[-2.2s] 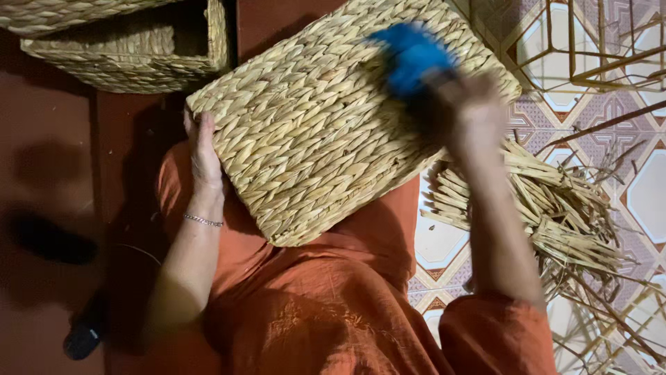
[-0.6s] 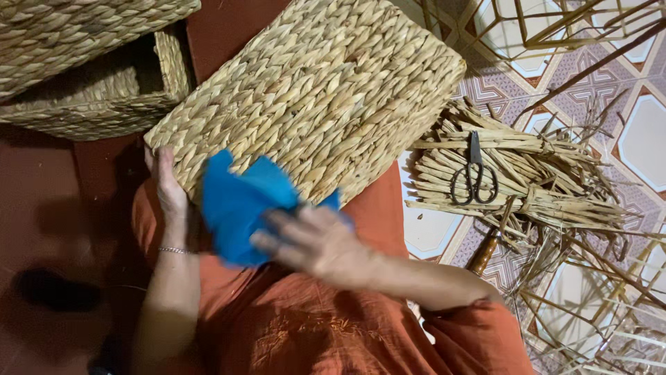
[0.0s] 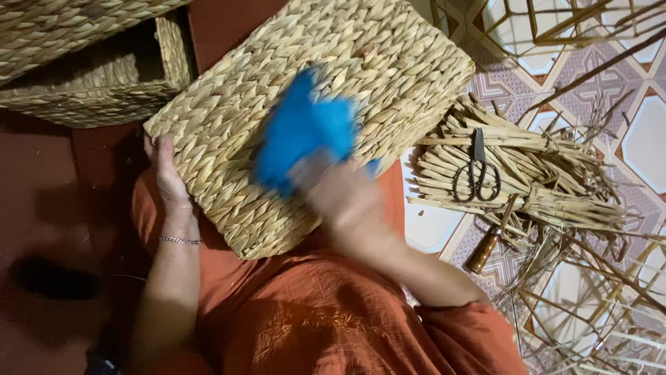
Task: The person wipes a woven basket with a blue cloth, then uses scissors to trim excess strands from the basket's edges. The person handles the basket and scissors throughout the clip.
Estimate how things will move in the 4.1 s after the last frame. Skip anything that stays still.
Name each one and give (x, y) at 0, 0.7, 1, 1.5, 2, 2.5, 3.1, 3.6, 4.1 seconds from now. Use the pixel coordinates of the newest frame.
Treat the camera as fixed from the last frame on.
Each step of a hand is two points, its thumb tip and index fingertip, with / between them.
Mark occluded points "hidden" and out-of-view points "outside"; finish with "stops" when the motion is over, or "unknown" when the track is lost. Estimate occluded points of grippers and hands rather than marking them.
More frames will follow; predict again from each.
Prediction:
finished rectangular woven basket: (310, 120) (303, 118) (299, 124) (254, 120) (213, 106) (204, 135) (215, 126) (192, 149) (208, 147)
blue cloth: (304, 133) (447, 25) (462, 49) (459, 40) (378, 60) outside (96, 229) outside (145, 164)
left hand: (163, 140)/(155, 124) (154, 145)/(156, 127) (148, 150)/(170, 133) (90, 195)/(48, 165) (104, 215)/(2, 185) (176, 243)/(58, 226) (176, 252)/(84, 231) (183, 250)/(87, 236) (191, 266)/(80, 256)
right hand: (319, 180)/(301, 162) (464, 53)/(473, 31) (478, 53)/(477, 38) (466, 54)/(479, 26) (380, 53)/(388, 29) (378, 35)/outside (164, 231)/(117, 248) (332, 28)/outside (204, 201)/(167, 203)

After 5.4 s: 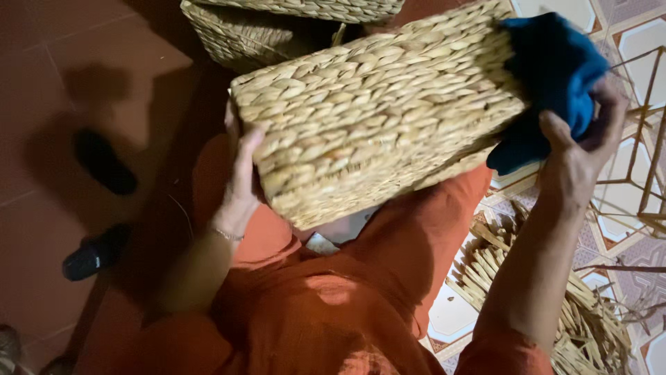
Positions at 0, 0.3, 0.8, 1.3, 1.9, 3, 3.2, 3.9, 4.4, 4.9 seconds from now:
finished rectangular woven basket: (375, 115) (387, 117) (382, 124) (390, 136) (406, 124) (397, 152) (383, 158) (383, 129) (402, 129) (414, 143)
blue cloth: (552, 83) (536, 109) (388, 121) (505, 92) (316, 183) (399, 117) (546, 62) (417, 156) (404, 179) (526, 150)
left hand: (258, 131)/(239, 93) (282, 157)/(239, 105) (268, 132)/(259, 119) (266, 130)/(265, 140) (266, 127)/(257, 145) (281, 149)/(274, 146) (282, 156)/(277, 150) (264, 121)/(259, 137) (289, 114)/(289, 124) (310, 122)/(302, 142)
right hand: (545, 122)/(590, 88) (528, 124)/(565, 98) (378, 182)/(379, 145) (477, 131)/(503, 104) (329, 225)/(323, 198) (404, 154)/(415, 122) (523, 87)/(569, 55) (421, 181)/(427, 158) (404, 214)/(407, 187) (503, 177)/(542, 162)

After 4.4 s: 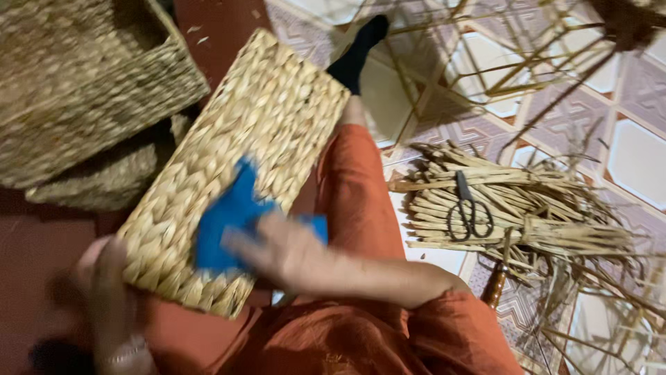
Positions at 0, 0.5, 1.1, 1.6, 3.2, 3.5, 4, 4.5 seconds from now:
finished rectangular woven basket: (237, 172) (253, 176) (246, 190) (27, 57) hidden hidden hidden hidden
blue cloth: (235, 224) (337, 117) (336, 266) (243, 167) (343, 171) (276, 173) (221, 152) (250, 153)
partly woven basket with exposed frame: (630, 16) (630, 16) (630, 16) (630, 16) (630, 16) (630, 16) (630, 16) (559, 25)
left hand: (115, 242)/(132, 245) (141, 234)/(154, 250) (264, 249)/(243, 278) (135, 193)/(104, 217) (174, 132)/(139, 84) (271, 175)/(257, 117) (231, 164)/(222, 119) (245, 174)/(247, 134)
right hand: (267, 246)/(236, 231) (345, 146)/(351, 119) (343, 235)/(334, 224) (237, 130)/(234, 119) (355, 161)/(354, 152) (313, 164)/(293, 147) (551, 119)/(564, 126) (589, 37)/(567, 55)

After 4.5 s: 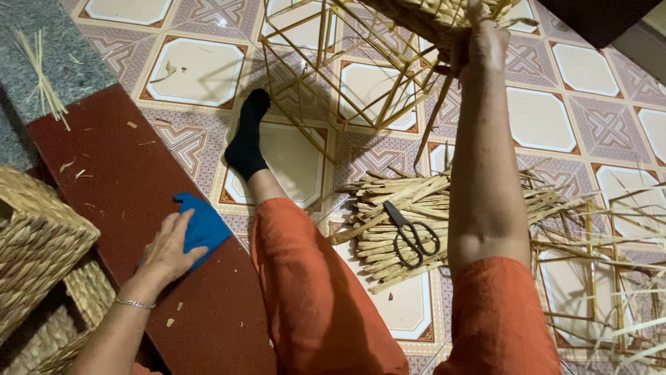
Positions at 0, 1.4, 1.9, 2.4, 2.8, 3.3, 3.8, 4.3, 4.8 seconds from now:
blue cloth: (202, 227) hidden (177, 221) stops
black scissors: (409, 233) (409, 233) (409, 233) (409, 233) (409, 233) (409, 233) (400, 192) (399, 203) (275, 323)
partly woven basket with exposed frame: (437, 19) (218, 183) (185, 244) (189, 275) (196, 287) (186, 268) (198, 275) (196, 273) (201, 279)
left hand: (206, 250)/(191, 209) (173, 323)/(90, 313) (161, 361)/(132, 351) outside outside outside outside (193, 353)/(174, 348) (159, 356)/(162, 348)
right hand: outside/(464, 17) (343, 93)/(316, 100) (245, 160)/(252, 168) (261, 196)/(260, 193) (280, 189)/(278, 181) (347, 153)/(349, 147) (406, 209)/(417, 199) (406, 206)/(410, 199) (287, 350)/(267, 301)

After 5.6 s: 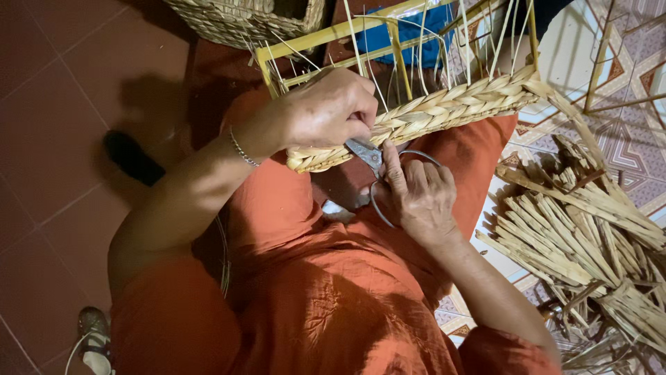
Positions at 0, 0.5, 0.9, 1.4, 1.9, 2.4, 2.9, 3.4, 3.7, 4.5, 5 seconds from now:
black scissors: (390, 172) (388, 170) (403, 170) (535, 154) (577, 118) (630, 85) outside outside outside outside outside
partly woven basket with exposed frame: (406, 99) (405, 99) (406, 101) (391, 99) (394, 98) (409, 69) (447, 106) (449, 103) (455, 108) (444, 114) (460, 114)
left hand: (368, 133)/(362, 127) (364, 119)/(353, 121) (336, 119)/(329, 129) (265, 138)/(262, 112) (271, 150)/(286, 109) (277, 52)/(292, 65) outside (337, 25)/(346, 20) outside/(343, 22) (419, 56)/(432, 27) (477, 92)/(501, 88)
right hand: (376, 181)/(388, 140) (373, 192)/(392, 141) (389, 192)/(410, 146) (548, 160)/(520, 135) (546, 107)/(551, 100) (599, 37)/(603, 45) outside outside outside (620, 101)/(656, 94) (632, 115)/outside

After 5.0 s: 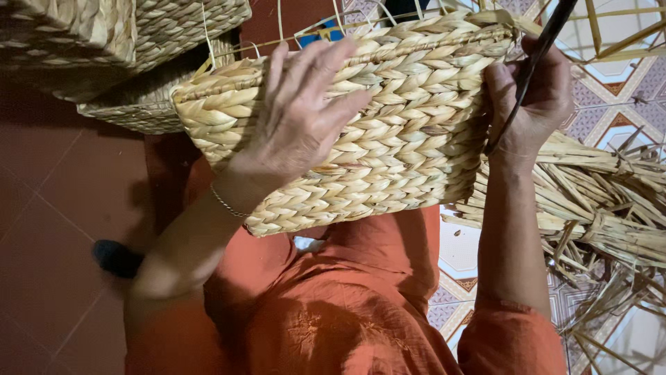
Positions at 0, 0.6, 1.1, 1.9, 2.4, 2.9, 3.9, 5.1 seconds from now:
black scissors: (529, 68) (466, 155) (399, 191) (384, 191) (386, 191) (381, 190) (387, 224) (475, 182)
partly woven basket with exposed frame: (349, 125) (352, 122) (347, 123) (342, 127) (347, 128) (346, 129) (350, 125) (329, 133)
left hand: (345, 105)/(360, 95) (334, 101)/(337, 94) (350, 120)/(346, 109) (358, 127)/(350, 122) (362, 135)/(352, 134) (360, 133)/(349, 135) (337, 108)/(335, 109) (313, 80)/(308, 67)
right hand: (497, 69)/(525, 47) (442, 159)/(479, 126) (423, 193)/(376, 176) (410, 194)/(360, 170) (408, 199)/(363, 172) (383, 197)/(363, 168) (381, 241)/(372, 189) (451, 179)/(470, 160)

